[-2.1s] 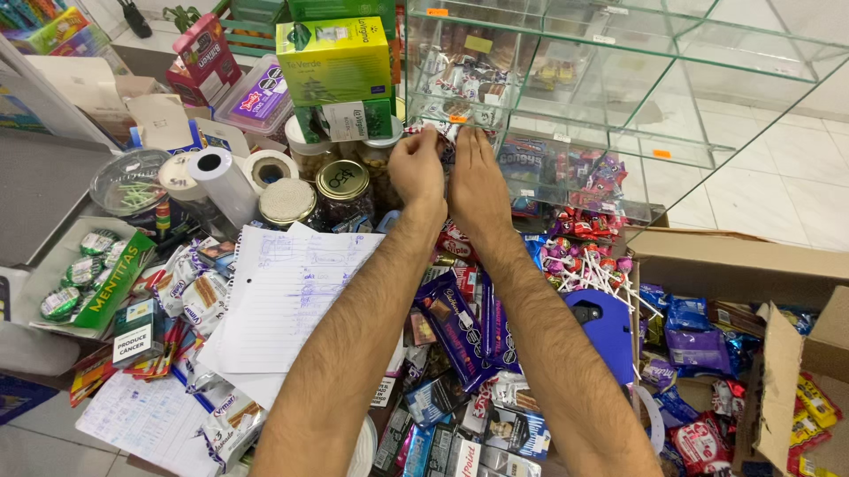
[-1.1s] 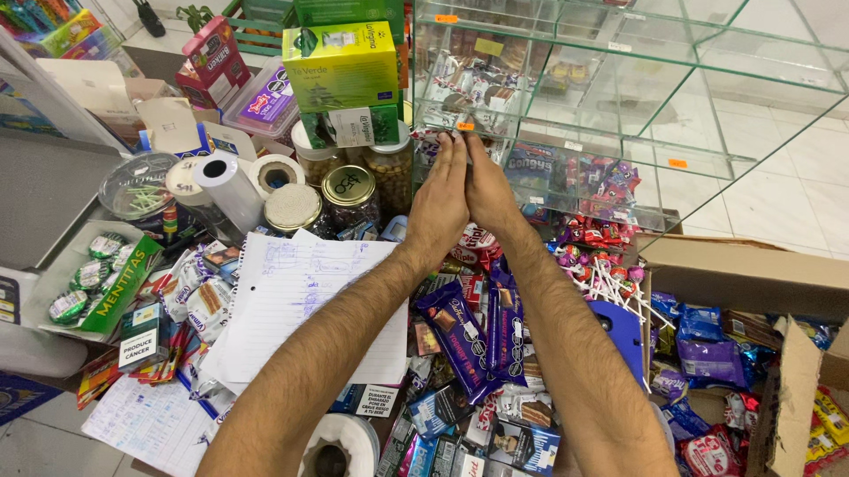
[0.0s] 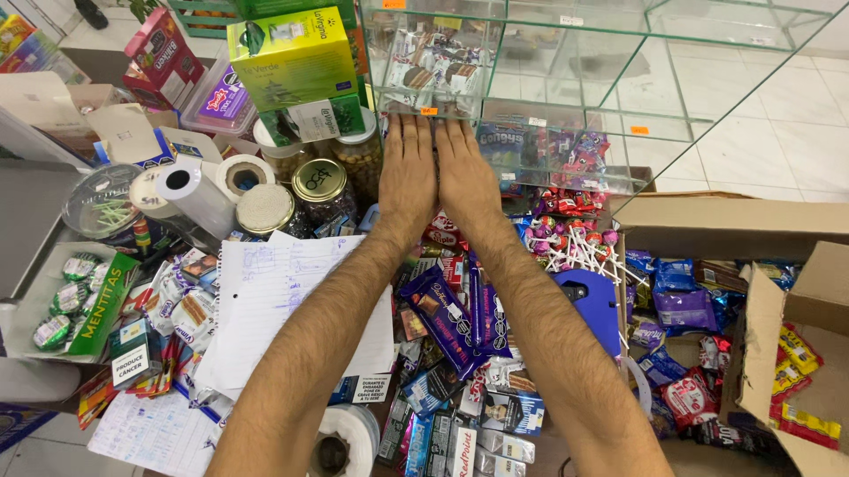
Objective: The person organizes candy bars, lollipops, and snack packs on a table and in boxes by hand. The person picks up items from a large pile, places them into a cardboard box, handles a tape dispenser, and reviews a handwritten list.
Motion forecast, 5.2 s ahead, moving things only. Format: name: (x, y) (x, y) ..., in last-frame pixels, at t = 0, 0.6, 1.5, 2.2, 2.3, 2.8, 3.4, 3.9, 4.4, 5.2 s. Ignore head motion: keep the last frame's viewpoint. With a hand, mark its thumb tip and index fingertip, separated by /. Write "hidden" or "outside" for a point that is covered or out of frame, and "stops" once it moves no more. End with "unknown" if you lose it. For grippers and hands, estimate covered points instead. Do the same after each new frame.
purple Cadbury yogurt chocolate bar: (442, 322) (442, 322) (442, 322) (442, 322) (442, 322) (442, 322) (423, 298) (415, 293) (431, 310) (427, 314)
purple Cadbury chocolate bar: (488, 311) (488, 311) (488, 311) (488, 311) (488, 311) (488, 311) (485, 282) (474, 278) stops
white and purple snack packs: (424, 119) (431, 127) (430, 138) stops
left hand: (425, 156)/(424, 112) (430, 146)/(413, 107) (396, 129)/(381, 119) (385, 131)/(382, 136) (382, 135)/(379, 139) (482, 235)/(470, 204) (489, 365)/(494, 334) (469, 322)/(477, 299) (529, 372)/(527, 327) (503, 368)/(509, 319)
right hand: (449, 164)/(435, 123) (487, 192)/(479, 165) (679, 152)/(718, 120) (681, 152)/(725, 122) (680, 153)/(718, 124) (665, 227)/(671, 194) (620, 417)/(620, 384) (601, 452)/(594, 414) (589, 445)/(580, 411) (566, 413)/(587, 379)

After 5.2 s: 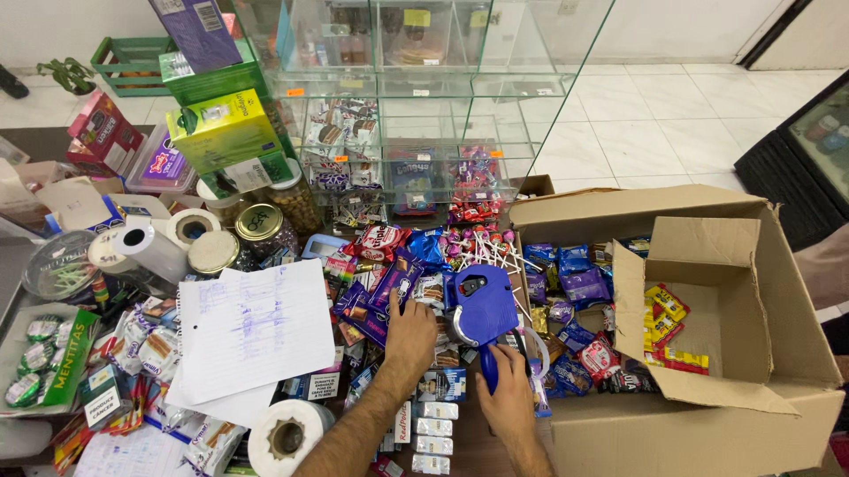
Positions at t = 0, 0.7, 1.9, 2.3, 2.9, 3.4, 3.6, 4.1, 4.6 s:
purple Cadbury yogurt chocolate bar: (361, 315) (358, 311) (364, 339) (362, 346) stops
left hand: (428, 349)/(428, 309) (412, 339)/(417, 295) (436, 348)/(422, 305) (421, 338)/(421, 301) (418, 341)/(425, 310) (419, 350)/(427, 315) (416, 344)/(428, 313) (426, 340)/(424, 296) (429, 353)/(422, 311)

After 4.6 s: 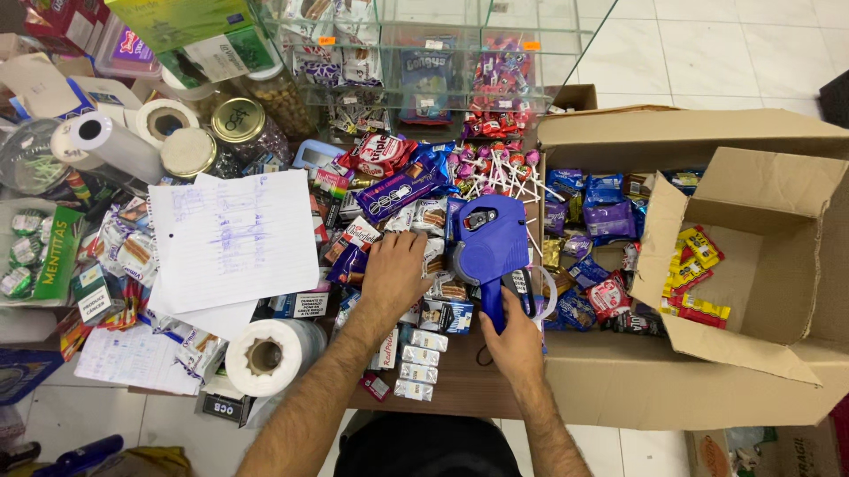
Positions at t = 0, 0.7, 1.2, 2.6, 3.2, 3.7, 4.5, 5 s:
handwritten list sheet: (235, 241) (235, 241) (235, 241) (239, 249) (245, 249) (253, 250) (248, 254) (247, 254)
left hand: (427, 281)/(424, 236) (409, 293)/(413, 285) (254, 320)/(253, 297) (162, 297)/(163, 281) (174, 297)/(169, 282) (174, 301)/(174, 285) (174, 293)/(184, 276) (164, 291)/(176, 273)
right hand: (482, 317)/(503, 290) (482, 318)/(491, 292) (387, 348)/(385, 311) (311, 300)/(309, 286) (320, 304)/(313, 288) (331, 298)/(342, 275) (332, 302)/(335, 289) (330, 304)/(333, 289)

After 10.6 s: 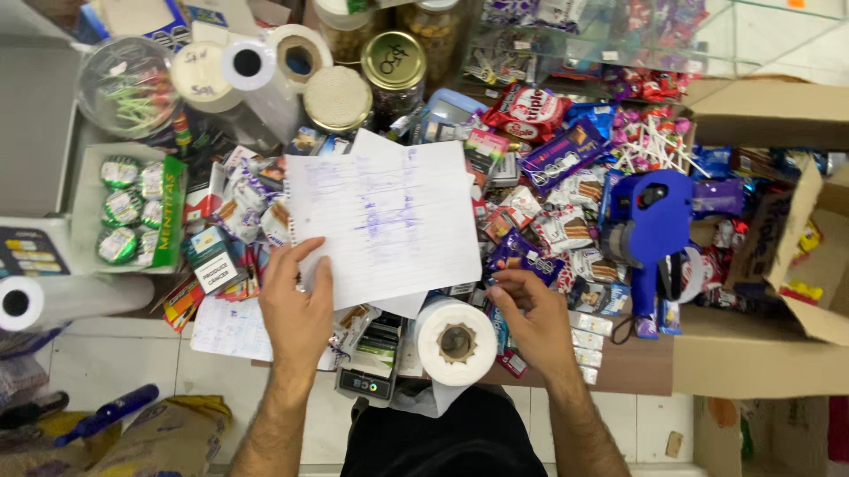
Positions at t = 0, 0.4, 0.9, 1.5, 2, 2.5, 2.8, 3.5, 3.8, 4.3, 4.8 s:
handwritten list sheet: (382, 223) (366, 215) (366, 215) hidden hidden hidden hidden hidden hidden hidden hidden
red and yellow candy packet: hidden hidden hidden (732, 244) (732, 244) (737, 239) (795, 238) (744, 246) (741, 254) (762, 244) (751, 244)
red and yellow candy packet: hidden hidden hidden hidden (766, 265) (766, 265) (759, 261) (744, 253) (759, 252) outside (817, 252)
left hand: (322, 262)/(320, 242) (378, 270)/(371, 245) (652, 421)/(665, 385) (807, 386)/(797, 361) (816, 348)/(803, 332) (829, 325)/(819, 311) outside/(831, 262) (798, 252)/(779, 241) (796, 257)/(775, 248) (818, 243)/(807, 239) (816, 243)/(794, 237)
right hand: (496, 291)/(495, 276) (536, 317)/(531, 300) (675, 367)/(673, 348) outside (779, 239)/(786, 241) (769, 243)/(771, 238) outside/(841, 236) (747, 255)/(752, 248) (755, 249)/(758, 249) outside (824, 242)/(834, 230)

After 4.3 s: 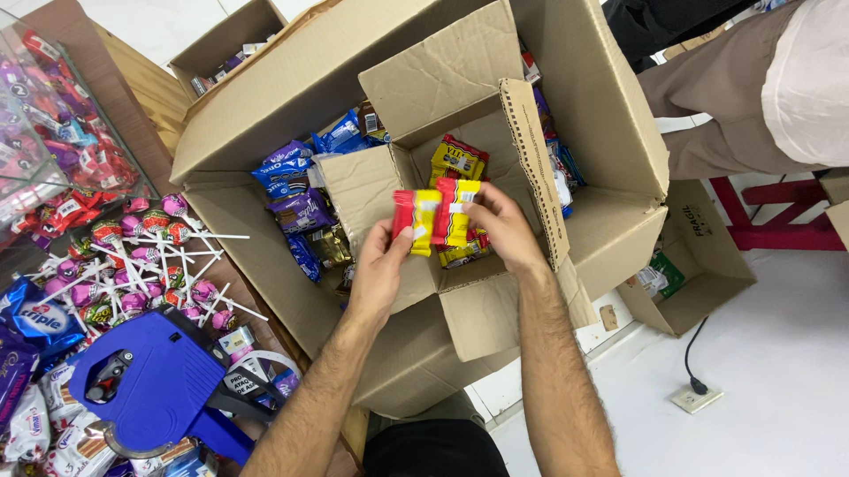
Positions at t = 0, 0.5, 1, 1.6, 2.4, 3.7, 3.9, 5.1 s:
red and yellow candy packet: (415, 220) (401, 230) (406, 242) (403, 224) (395, 243) (408, 233) (397, 238) (390, 253)
red and yellow candy packet: (455, 212) (420, 235) (420, 244) (415, 230) (404, 244) (416, 232) (404, 238) (395, 253)
red and yellow candy packet: (459, 158) (459, 158) (451, 160) (456, 203) (409, 236) (420, 230) (408, 236) (397, 250)
red and yellow candy packet: hidden (463, 202) (463, 202) (463, 200) (462, 197) (427, 223) (414, 230) (401, 246)
left hand: (409, 229)/(411, 219) (400, 237)/(396, 227) (405, 245)/(403, 228) (412, 237)/(404, 209) (397, 241)/(389, 222) (421, 228)/(410, 205) (402, 231)/(393, 210) (397, 239)/(391, 229)
right hand: (461, 207)/(454, 191) (478, 170)/(485, 147) (458, 179)/(476, 153) (478, 215)/(456, 168) (475, 197)/(478, 170) (440, 208)/(434, 190) (469, 177)/(471, 170) (456, 216)/(467, 194)

